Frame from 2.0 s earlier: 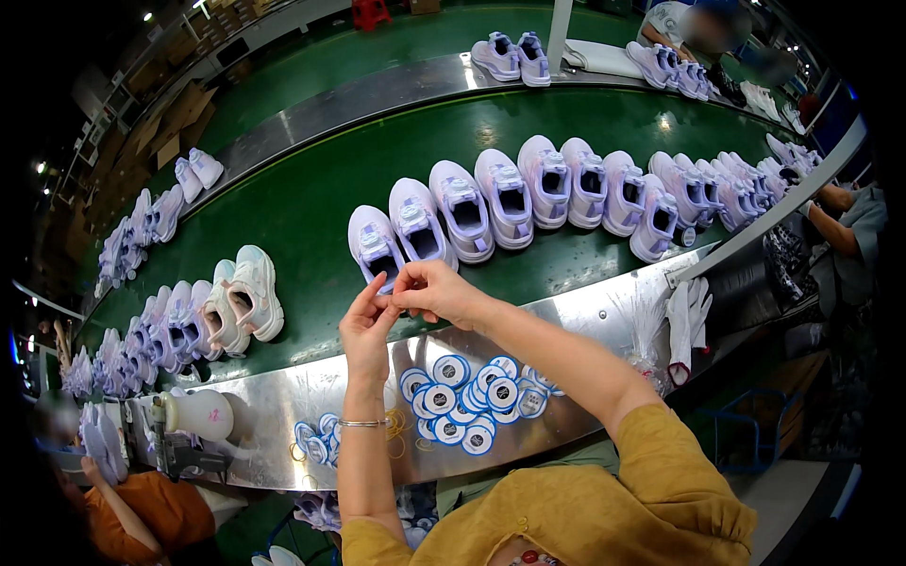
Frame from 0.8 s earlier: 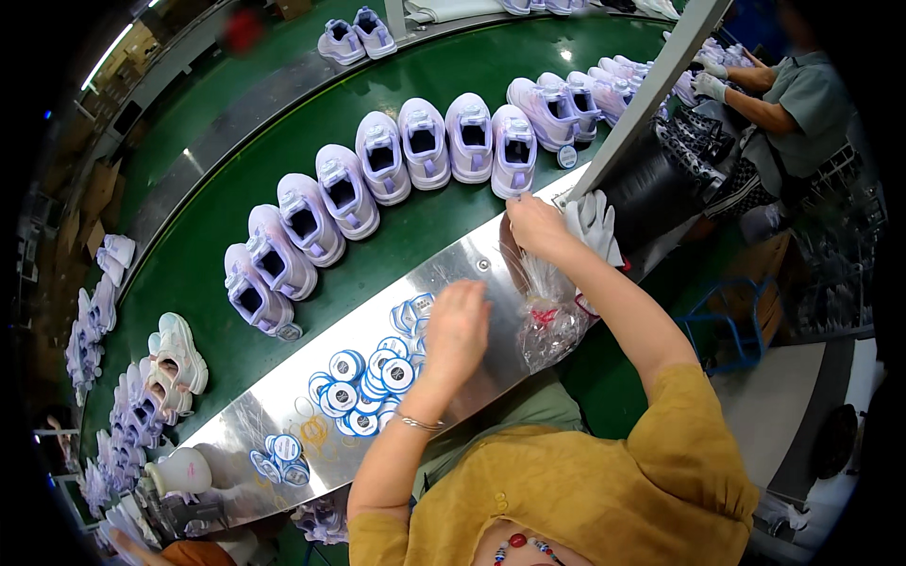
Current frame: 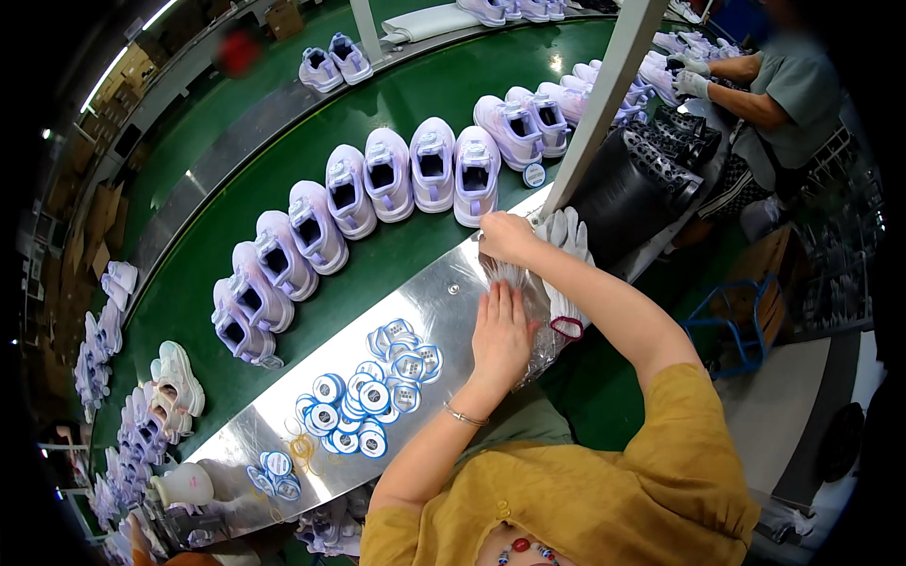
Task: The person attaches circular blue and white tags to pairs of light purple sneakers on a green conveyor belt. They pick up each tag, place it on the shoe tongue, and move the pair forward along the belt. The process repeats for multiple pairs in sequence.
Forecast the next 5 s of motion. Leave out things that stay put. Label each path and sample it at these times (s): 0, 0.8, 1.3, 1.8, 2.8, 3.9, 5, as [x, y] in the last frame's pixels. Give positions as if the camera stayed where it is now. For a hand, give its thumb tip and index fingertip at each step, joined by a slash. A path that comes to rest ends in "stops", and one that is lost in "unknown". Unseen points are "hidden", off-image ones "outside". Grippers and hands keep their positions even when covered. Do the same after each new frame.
round blue and white tag: hidden hidden hidden hidden [415, 345] [411, 376] [392, 380]
clear plastic tag fastener: hidden hidden [506, 225] [486, 232] [438, 309] [410, 366] [376, 379]
left hand: [535, 322]/[515, 290] [539, 307]/[514, 277] [548, 296]/[525, 267] [518, 324]/[510, 299] [418, 336]/[416, 334] [407, 377]/[407, 369] [368, 382]/[358, 377]
right hand: [490, 242]/[492, 237] [489, 232]/[499, 217] [502, 218]/[507, 212] [488, 243]/[485, 242] [443, 311]/[447, 310] [420, 376]/[412, 370] [380, 380]/[390, 381]

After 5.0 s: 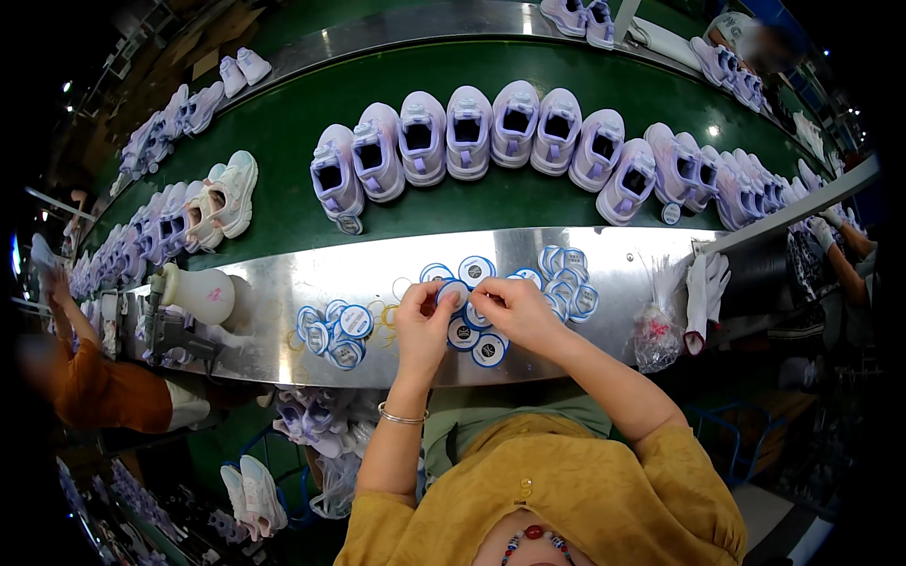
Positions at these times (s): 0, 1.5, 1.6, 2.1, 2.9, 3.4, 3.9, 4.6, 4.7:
round blue and white tag: [484, 304] hidden hidden hidden [481, 185] [496, 182] [504, 183] [539, 194] [544, 195]
round blue and white tag: [453, 296] hidden hidden hidden [482, 192] [497, 190] hidden hidden hidden
clear plastic tag fastener: [470, 294] [439, 177] [442, 179] [450, 179] [468, 179] [480, 177] hidden hidden hidden
left hand: [455, 293]/[447, 283] [422, 171]/[421, 171] [424, 171]/[425, 173] [431, 170]/[429, 170] [422, 186]/[420, 183] [345, 204]/[331, 192] [345, 208]/[321, 196] [326, 201]/[313, 196] [324, 201]/[311, 195]
right hand: [476, 297]/[479, 305] [451, 179]/[454, 183] [456, 182]/[459, 186] [467, 184]/[470, 186] [479, 183]/[483, 185] [494, 182]/[498, 184] [500, 196]/[502, 197] [537, 206]/[537, 208] [540, 207]/[541, 210]

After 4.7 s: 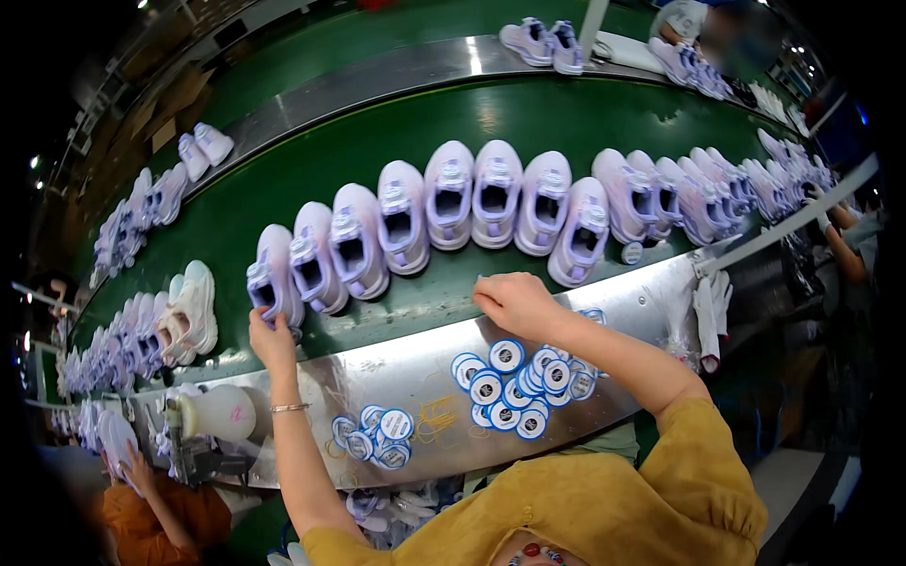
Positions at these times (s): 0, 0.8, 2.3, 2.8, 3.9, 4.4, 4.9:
light purple sneaker: [273, 276] [273, 277] [225, 305] stops
light purple sneaker: [317, 258] [317, 258] [294, 265] [288, 273] [256, 298] [211, 303] [211, 303]
light purple sneaker: [449, 194] [449, 194] [430, 190] [370, 206] stops
light purple sneaker: [542, 202] [543, 193] [476, 185] stops
round blue and white tag: [483, 283] [530, 238] [473, 229] [453, 245] hidden [301, 335] [279, 327]
clear plastic tag fastener: hidden hidden hidden [436, 245] [312, 316] [294, 326] [274, 323]
left hand: [280, 314]/[266, 310] [278, 314]/[265, 309] [341, 309]/[319, 284] [311, 313]/[279, 296] [299, 321]/[302, 317] [270, 327]/[273, 325] [274, 332]/[271, 321]
right hand: [480, 298]/[483, 298] [532, 248]/[536, 250] [468, 220]/[472, 221] [449, 250]/[454, 248] [323, 317]/[327, 315] [325, 327]/[322, 321] [283, 327]/[274, 322]

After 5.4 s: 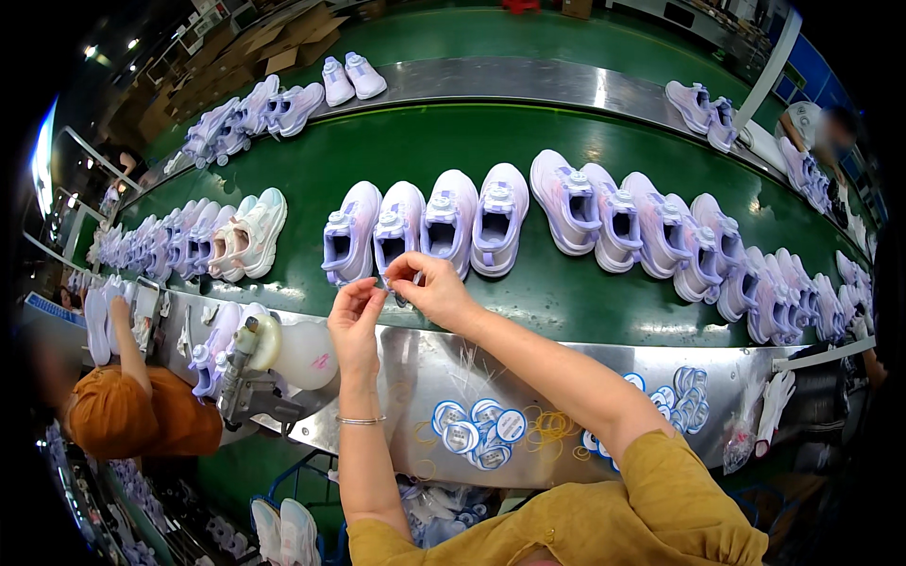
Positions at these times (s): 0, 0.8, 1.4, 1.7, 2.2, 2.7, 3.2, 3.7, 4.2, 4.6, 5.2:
light purple sneaker: [350, 233] [350, 233] [350, 233] [350, 233] [331, 226] [341, 242] stops
light purple sneaker: [399, 226] [399, 226] [399, 226] [385, 210] [377, 214] [391, 237] stops
light purple sneaker: [449, 224] [449, 224] [449, 224] [429, 216] [442, 212] [443, 229] stops
light purple sneaker: [500, 219] [500, 219] [500, 219] [485, 204] [489, 219] stops
light purple sneaker: [563, 202] [563, 202] [563, 202] [563, 202] [563, 202] [563, 202] [570, 176] [637, 232] [603, 259] [576, 255] [567, 245]
light purple sneaker: [609, 216] [609, 216] [609, 216] [609, 216] [609, 216] [609, 216] [596, 203] [658, 269] [638, 277] [616, 273] [617, 268]
light purple sneaker: [653, 224] [653, 224] [653, 224] [653, 224] [653, 224] [653, 224] [640, 196] [673, 238] [665, 263] [728, 289] [728, 289]
light purple sneaker: [691, 250] [691, 250] [691, 250] [691, 250] [691, 250] [694, 241] [676, 227] [705, 262] [711, 279] [758, 301] [758, 301]
light purple sneaker: [718, 236] [718, 236] [718, 236] [718, 236] [718, 236] [718, 236] [718, 236] [718, 236] [718, 236] [718, 236] [722, 196]
light purple sneaker: hidden hidden hidden [735, 274] [735, 274] [735, 274] [735, 274] [735, 274] [735, 274] [762, 280] [737, 216]
left hand: [381, 293]/[374, 280] [376, 296]/[364, 279] [384, 282]/[362, 258] [426, 265]/[407, 246] [488, 271]/[469, 259] [561, 272]/[574, 223] [583, 244]/[566, 223] [633, 312]/[624, 294] [619, 315]/[599, 296] [594, 312]/[574, 294] [603, 307]/[587, 291]
right hand: [394, 285]/[390, 278] [381, 288]/[381, 282] [403, 274]/[404, 262] [462, 241]/[466, 231] [359, 261]/[354, 251] [675, 301]/[673, 266] [625, 243]/[633, 218] [672, 296]/[676, 288] [680, 315]/[685, 305] [753, 313]/[759, 287] [723, 229]/[723, 222]

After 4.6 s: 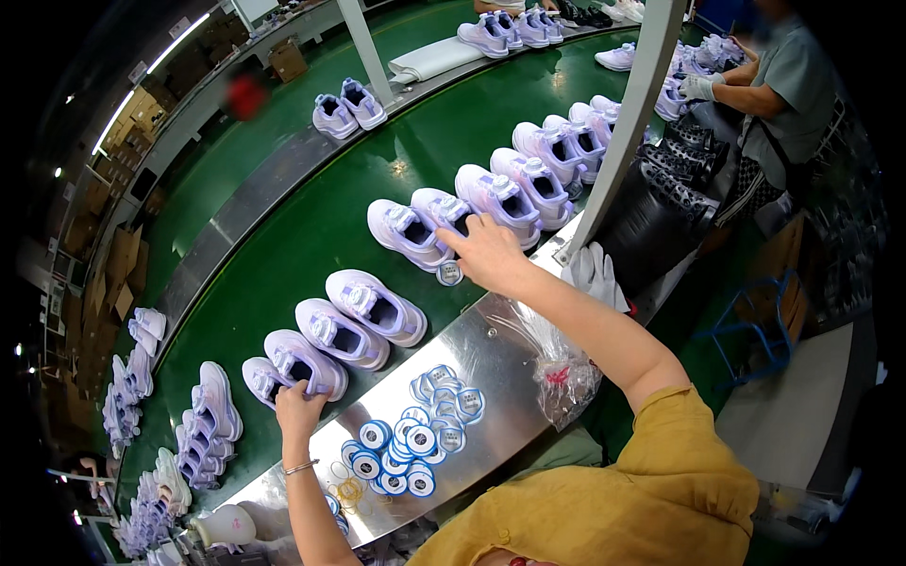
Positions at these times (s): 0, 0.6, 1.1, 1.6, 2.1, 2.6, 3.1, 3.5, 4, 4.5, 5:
light purple sneaker: [270, 382] [263, 380] [336, 302] [339, 321] stops
light purple sneaker: [306, 364] [303, 361] [387, 281] [375, 297] stops
light purple sneaker: [409, 233] [317, 227] [270, 350] [273, 375] stops
light purple sneaker: [449, 218] [364, 207] [301, 327] [293, 345] stops
clear plastic tag fastener: hidden hidden hidden hidden hidden hidden [498, 327] [484, 359] [485, 373] [479, 378] [473, 383]
left hand: [327, 393]/[308, 392] [331, 384]/[313, 384] [421, 308]/[404, 291] [331, 380]/[319, 365] [419, 431]/[416, 422] [542, 383]/[545, 364] [563, 381]/[553, 357] [500, 406]/[495, 386] [478, 397]/[466, 384] [482, 386]/[480, 384] [473, 387]/[472, 384]
right hand: [454, 262]/[435, 238] [335, 254]/[341, 241] [295, 379]/[289, 369] [343, 308]/[339, 305] [523, 291]/[519, 285] [507, 301]/[499, 292] [501, 315]/[502, 314] [487, 364]/[487, 357] [487, 373]/[492, 372] stops

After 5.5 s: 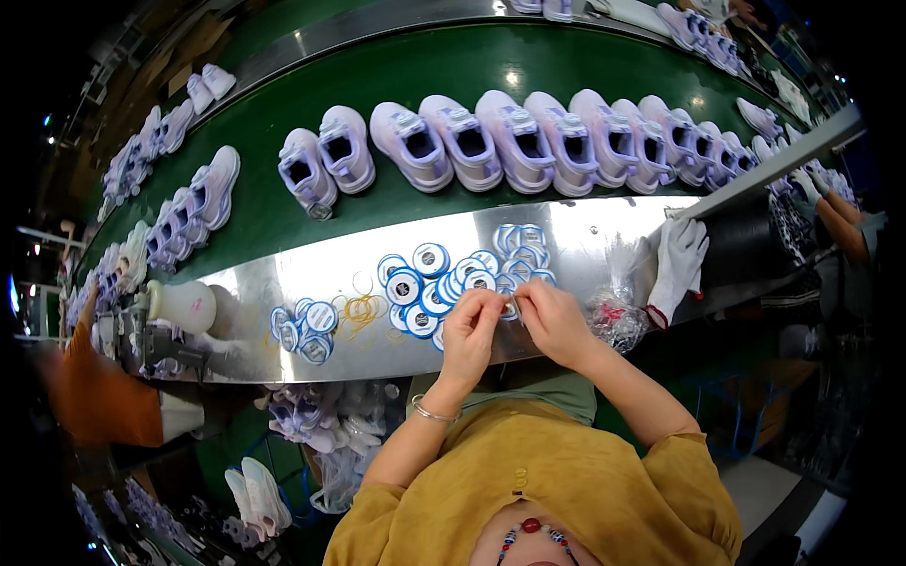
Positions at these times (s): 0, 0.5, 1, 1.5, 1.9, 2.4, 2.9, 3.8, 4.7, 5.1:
light purple sneaker: [411, 146] [411, 146] [411, 146] [411, 146] [411, 146] [411, 146] [405, 140] [388, 147] [388, 133] [388, 133]
round blue and white tag: [508, 304] [483, 342] [537, 310] [518, 311] [496, 286] [464, 252] [468, 195] hidden [401, 203] [395, 203]
round blue and white tag: hidden hidden [488, 287] [481, 283] [486, 280] [462, 248] [468, 196] hidden [401, 204] [395, 203]
clear plastic tag fastener: [510, 296] [477, 330] [529, 299] [507, 297] [499, 275] [456, 233] [464, 183] [392, 204] [388, 188] [373, 193]
left hand: [502, 304]/[503, 302] [474, 328]/[472, 332] [491, 288]/[479, 273] [477, 281]/[472, 281] [473, 279]/[478, 282] [450, 239]/[447, 236] [423, 176]/[425, 157] [383, 202]/[385, 206] [381, 192]/[383, 196] [367, 197]/[365, 194]
right hand: [522, 302]/[520, 298] [486, 333]/[487, 331] [533, 302]/[536, 304] [514, 299]/[521, 305] [508, 286]/[511, 290] [468, 246]/[466, 241] [469, 182]/[470, 188] [409, 208]/[405, 200] [384, 172]/[385, 175] [385, 191]/[381, 186]

